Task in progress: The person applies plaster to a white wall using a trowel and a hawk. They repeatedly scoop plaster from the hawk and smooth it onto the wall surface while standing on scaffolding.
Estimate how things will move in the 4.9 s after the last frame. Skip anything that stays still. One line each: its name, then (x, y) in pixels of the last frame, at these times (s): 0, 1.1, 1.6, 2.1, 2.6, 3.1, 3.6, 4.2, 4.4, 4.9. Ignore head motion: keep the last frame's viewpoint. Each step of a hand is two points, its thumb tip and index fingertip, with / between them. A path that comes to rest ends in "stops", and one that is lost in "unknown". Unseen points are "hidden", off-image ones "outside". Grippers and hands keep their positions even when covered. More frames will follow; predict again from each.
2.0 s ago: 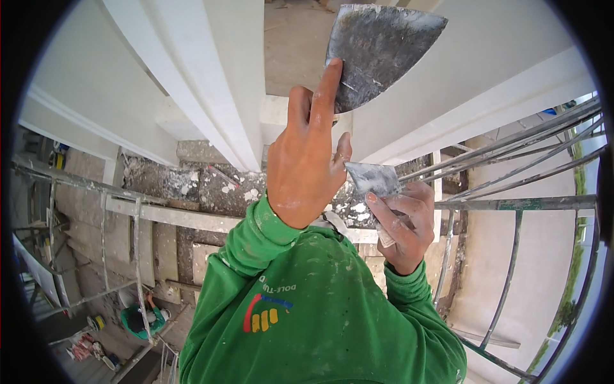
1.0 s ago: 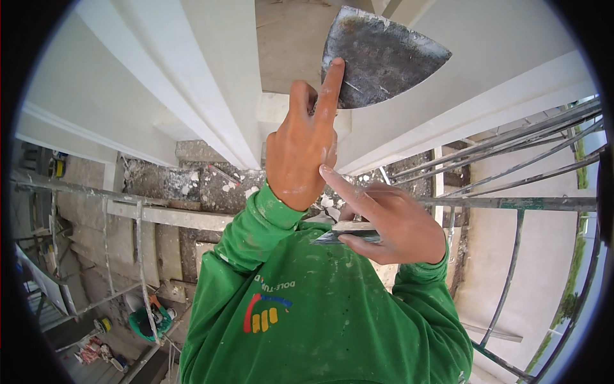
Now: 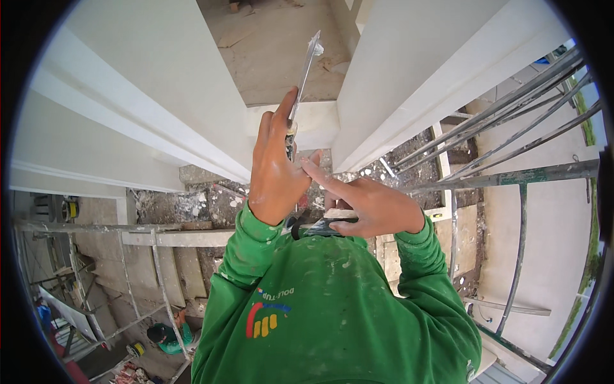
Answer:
wide metal putty knife with handle: (305, 79) (408, 177) (421, 181) (371, 236) (334, 229) (325, 197) (289, 128) (323, 199) (327, 245) (365, 162)
small rectangular steel scraper: (324, 226) (437, 168) (462, 169) (403, 215) (355, 212) (384, 196) (400, 178) (426, 212) (369, 215) (399, 209)
left hand: (311, 153)/(294, 92) (404, 201)/(404, 187) (397, 218)/(394, 200) (343, 242)/(332, 239) (295, 235)/(290, 236) (292, 212)/(311, 209) (269, 175)/(281, 169) (285, 219)/(275, 213) (281, 241)/(278, 236) (338, 210)/(336, 203)
right hand: (343, 226)/(309, 164) (439, 190)/(444, 166) (452, 193)/(456, 191) (400, 195)/(401, 179) (355, 199)/(333, 201) (405, 193)/(392, 188) (388, 205)/(393, 185) (411, 247)/(442, 245) (387, 181)/(386, 172) (400, 237)/(406, 211)

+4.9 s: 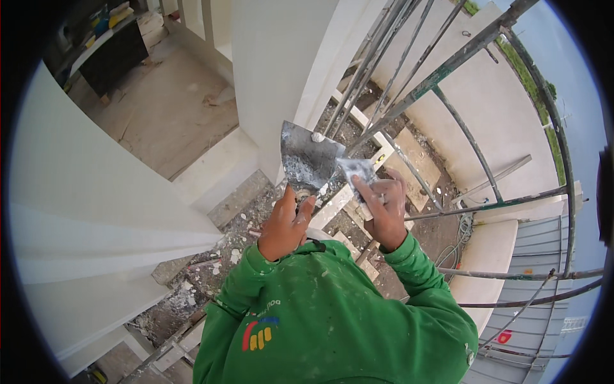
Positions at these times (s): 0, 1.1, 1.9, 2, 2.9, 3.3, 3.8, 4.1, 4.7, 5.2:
wide metal putty knife with handle: (308, 159) (233, 131) (203, 89) (204, 91) (208, 93) (215, 89) (200, 106) (213, 117) (287, 89) (348, 136)
small rectangular steel scraper: (358, 175) (362, 231) hidden hidden hidden hidden (335, 198) (318, 141) hidden hidden
left hand: (314, 209)/(307, 205) (240, 153)/(233, 144) (214, 98)/(207, 97) (212, 99)/(204, 99) (215, 103)/(207, 101) (222, 98)/(215, 96) (213, 114)/(209, 114) (229, 128)/(225, 122) (283, 120)/(285, 105) (242, 156)/(244, 132)
right hand: (374, 193)/(365, 173) (361, 225)/(367, 227) (336, 202)/(345, 204) (335, 205)/(344, 207) (332, 212)/(340, 212) (336, 209)/(343, 209) (333, 194)/(338, 193) (312, 151)/(311, 152) (330, 151)/(327, 145) (330, 171)/(328, 163)

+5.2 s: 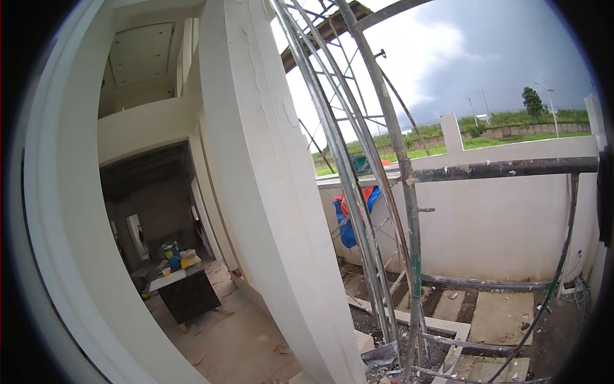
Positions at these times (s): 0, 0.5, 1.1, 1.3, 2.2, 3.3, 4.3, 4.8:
wide metal putty knife with handle: (381, 357) (356, 361) hidden hidden (358, 379) hidden outside (375, 374)
left hand: outside/(286, 376) (263, 360)/(241, 308) outside/(88, 326) outside/(106, 341) (138, 329)/(141, 293) outside/(89, 350) outside outside
right hand: outside (352, 349)/(350, 341) (301, 283)/(301, 271) (300, 287)/(300, 277) outside outside outside outside

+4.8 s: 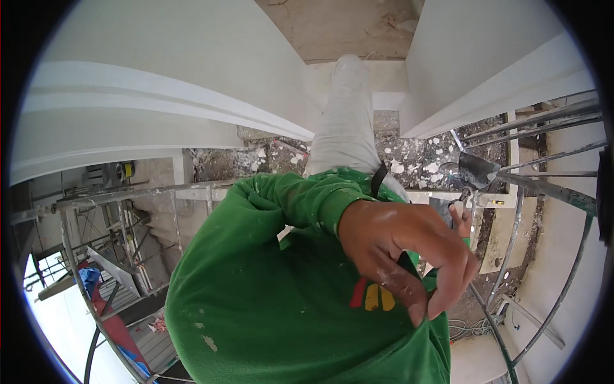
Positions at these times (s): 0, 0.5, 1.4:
wide metal putty knife with handle: (476, 172) (460, 184) (466, 179)
small rectangular steel scraper: (441, 210) (427, 228) hidden
left hand: (394, 337)/(411, 331) (437, 327)/(456, 321) unknown
right hand: (451, 209)/(450, 210) (438, 219)/(438, 222) (436, 213)/(435, 214)

